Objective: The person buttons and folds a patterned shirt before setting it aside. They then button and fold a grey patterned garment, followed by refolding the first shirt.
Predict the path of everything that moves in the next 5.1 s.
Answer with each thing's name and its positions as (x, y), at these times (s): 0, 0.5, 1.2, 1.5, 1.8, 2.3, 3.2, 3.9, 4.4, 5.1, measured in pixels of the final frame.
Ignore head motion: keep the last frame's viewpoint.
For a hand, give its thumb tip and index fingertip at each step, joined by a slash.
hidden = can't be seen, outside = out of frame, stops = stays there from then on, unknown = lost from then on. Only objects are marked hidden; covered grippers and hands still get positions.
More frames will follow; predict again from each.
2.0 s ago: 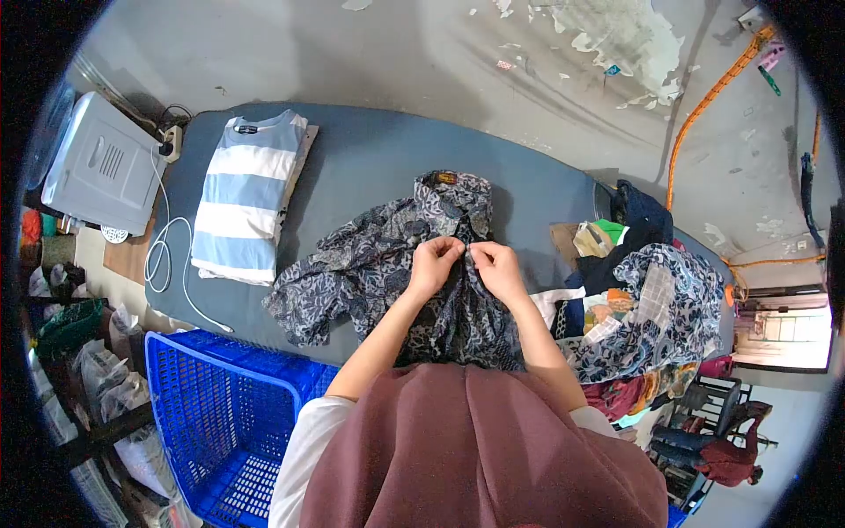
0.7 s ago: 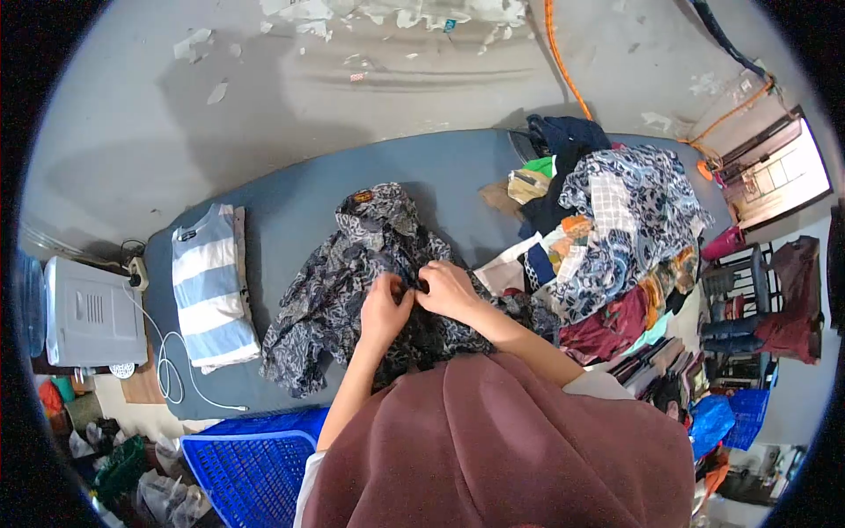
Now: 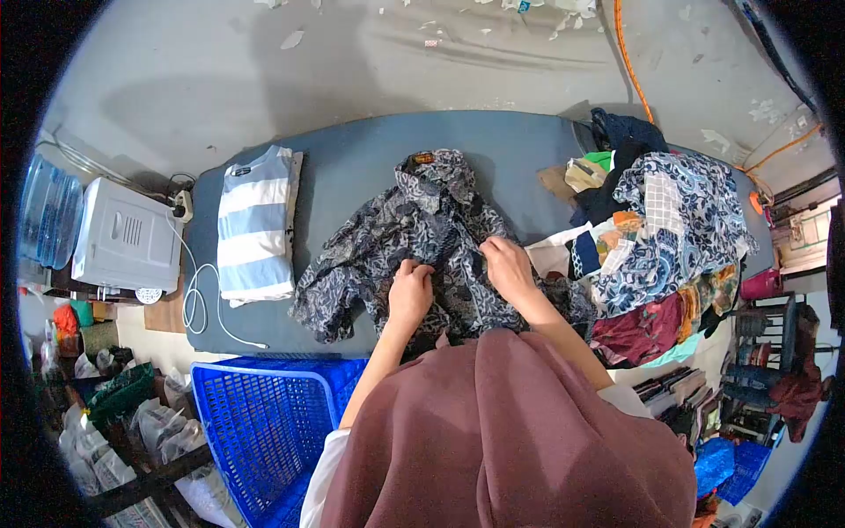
dark grey patterned button shirt: (433, 257) (432, 251) (433, 251) (434, 249) (433, 250) (432, 248) (445, 262) (444, 288) (456, 284) (451, 279)
left hand: (432, 276)/(429, 273) (432, 279)/(433, 273) (442, 267)/(437, 262) (461, 269)/(458, 269) (460, 265)/(462, 268) (458, 261)/(459, 265) (466, 266)/(454, 254) (423, 353)/(418, 349) (470, 324)/(465, 317) (458, 322)/(455, 313)
right hand: (491, 255)/(485, 251) (488, 253)/(486, 248) (474, 259)/(478, 256) (469, 262)/(469, 263) (470, 263)/(469, 263) (468, 267)/(468, 269) (494, 281)/(490, 272) (513, 290)/(517, 288) (524, 302)/(526, 301) (510, 313)/(511, 311)

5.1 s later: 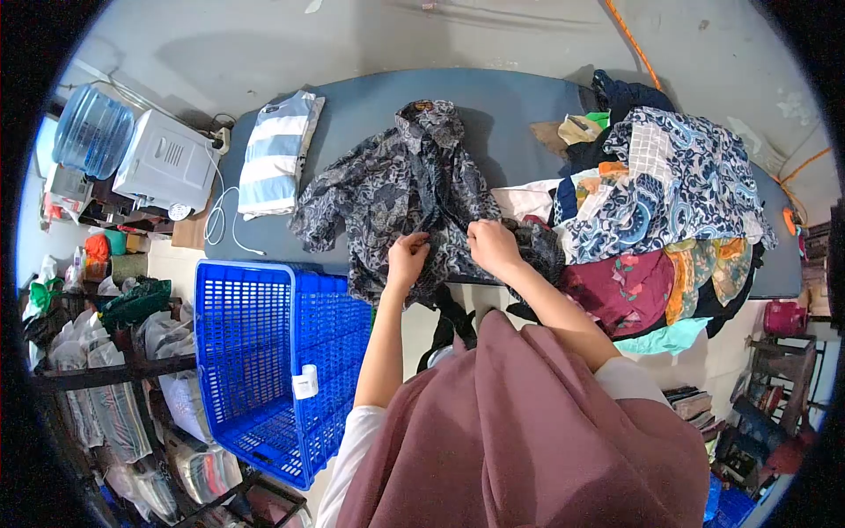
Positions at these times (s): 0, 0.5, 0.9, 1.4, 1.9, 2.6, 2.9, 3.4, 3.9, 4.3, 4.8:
dark grey patterned button shirt: (420, 201) (421, 201) (421, 204) (419, 209) (417, 208) (416, 208) (416, 207) (418, 210) (415, 202) (407, 182) (394, 178)
left hand: (426, 246)/(424, 238) (436, 251)/(438, 245) (450, 252)/(448, 250) (448, 253)/(448, 253) (441, 250)/(448, 250) (447, 253)/(446, 251) (445, 256)/(442, 256) (448, 252)/(450, 253) (441, 249)/(430, 238) (425, 231)/(422, 217) (344, 154)/(330, 151)
right hand: (471, 240)/(474, 239) (473, 241)/(476, 240) (460, 250)/(462, 250) (459, 251)/(462, 253) (454, 250)/(450, 250) (454, 250)/(455, 250) (456, 251)/(455, 247) (459, 251)/(458, 250) (452, 252)/(451, 248) (438, 237)/(446, 235) (486, 134)/(484, 133)

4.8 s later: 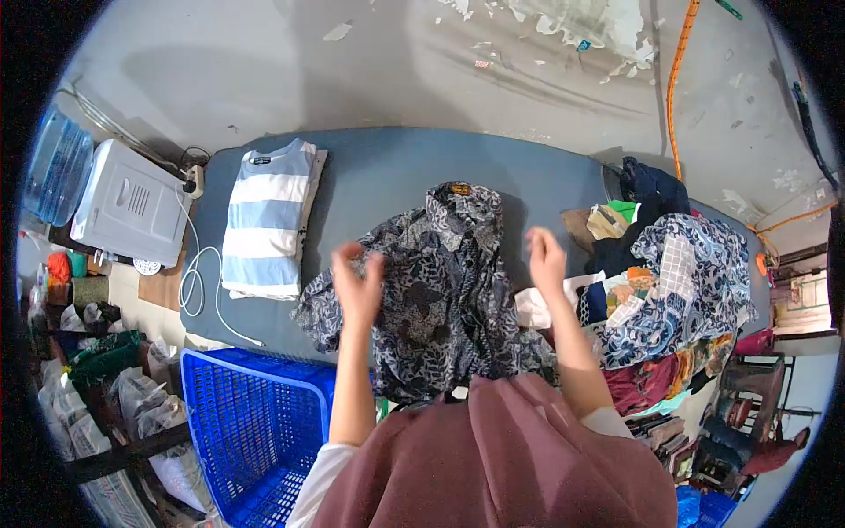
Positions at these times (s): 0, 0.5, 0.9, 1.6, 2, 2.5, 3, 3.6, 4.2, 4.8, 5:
dark grey patterned button shirt: (442, 293) (416, 311) (491, 254) (457, 251) (457, 257) (458, 259) (455, 256) (450, 244) stops
left hand: (378, 257)/(357, 248) (340, 256)/(338, 250) (175, 244)/(167, 236) (471, 358)/(477, 336) (473, 312)/(472, 304) (477, 316)/(475, 308) (496, 314)/(482, 311) (489, 303)/(483, 304) (486, 318)/(487, 308) (479, 314)/(477, 310) (481, 310)/(477, 308)
right hand: (535, 240)/(531, 236) (453, 302)/(446, 292) (723, 225)/(721, 228) (522, 314)/(536, 291) (491, 286)/(500, 282) (493, 288)/(495, 288) (495, 289)/(494, 279) (494, 289)/(493, 277) (500, 298)/(503, 294) (494, 307)/(497, 304) (489, 309)/(490, 306)

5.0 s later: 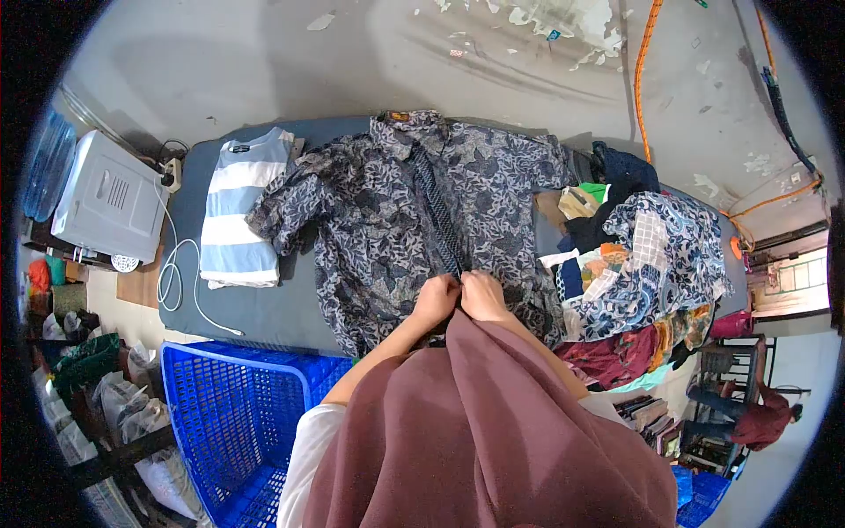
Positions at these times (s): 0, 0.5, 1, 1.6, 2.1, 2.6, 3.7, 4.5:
left hand: (458, 289)/(454, 287) (456, 283)/(456, 286) (455, 284)/(451, 289) (455, 286)/(446, 274) (455, 288)/(448, 275) (463, 313)/(460, 304) (455, 322)/(453, 313) (452, 326)/(449, 321)
right hand: (466, 287)/(467, 284) (466, 283)/(464, 286) (461, 289)/(463, 289) (467, 285)/(467, 286) (469, 299)/(472, 287) (470, 305)/(472, 301) (472, 306)/(472, 296) (482, 315)/(487, 312)

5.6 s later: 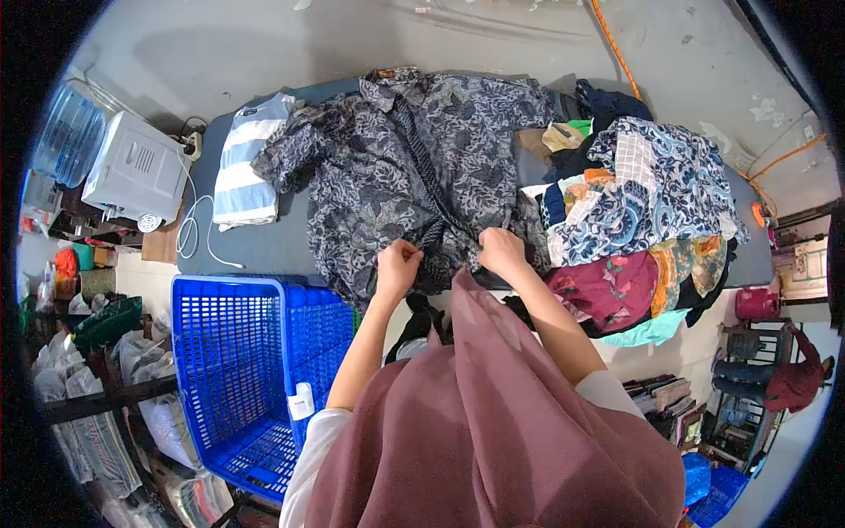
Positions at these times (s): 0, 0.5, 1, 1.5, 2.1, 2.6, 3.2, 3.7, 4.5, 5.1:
dark grey patterned button shirt: (416, 178) (421, 181) (419, 182) (420, 181) (420, 177) (419, 178) (417, 185) (426, 200) (447, 225) (439, 217)
left hand: (420, 253)/(414, 253) (454, 256)/(453, 255) (457, 253)/(456, 254) (453, 252)/(449, 258) (460, 245)/(456, 248) (456, 262)/(456, 258) (451, 283)/(444, 271) (436, 291)/(435, 282) (429, 319)/(417, 315) (370, 204)/(338, 179)
right hand: (487, 253)/(488, 248) (468, 258)/(467, 254) (468, 255)/(466, 258) (463, 259)/(464, 258) (473, 261)/(477, 250) (507, 267)/(505, 254) (508, 280)/(504, 262) (496, 331)/(493, 324) (538, 258)/(534, 258) (506, 246)/(525, 229)

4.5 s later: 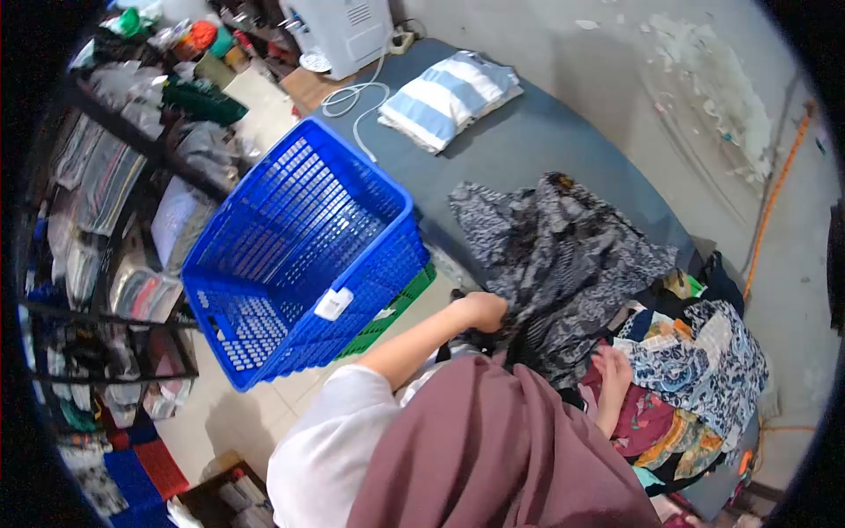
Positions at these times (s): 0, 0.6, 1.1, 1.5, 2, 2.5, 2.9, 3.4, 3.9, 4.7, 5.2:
dark grey patterned button shirt: (554, 275) (551, 264) (579, 223) (573, 191) (587, 207) (587, 207) (587, 207) (560, 204) (549, 178) (583, 167) (731, 142)
pile of mixed clothes: (680, 376) (680, 376) (680, 376) (680, 376) (695, 393) (686, 391) (691, 394) (713, 375) stops
folded stack with blue-white striped top: (446, 100) (446, 100) (446, 100) (446, 100) (446, 100) (446, 100) (446, 100) (446, 100) (445, 100) (425, 93) (425, 93)
left hand: (499, 330)/(490, 319) (529, 210)/(523, 171) (567, 73)/(566, 71) (506, 29)/(496, 17) (662, 354)/(654, 346) (650, 402)/(651, 397) (657, 407)/(665, 401) (550, 124)/(516, 95) (407, 97)/(403, 112) (559, 128)/(588, 122) (604, 9)/outside
right hand: (608, 351)/(604, 349) (590, 325)/(610, 324) (688, 291)/(688, 301) (739, 282)/(746, 290) (689, 480)/(679, 492) (680, 454)/(674, 473) (672, 471)/(674, 478) (663, 312)/(676, 308) (587, 257)/(619, 248) (672, 253)/(679, 237) (781, 304)/(792, 279)

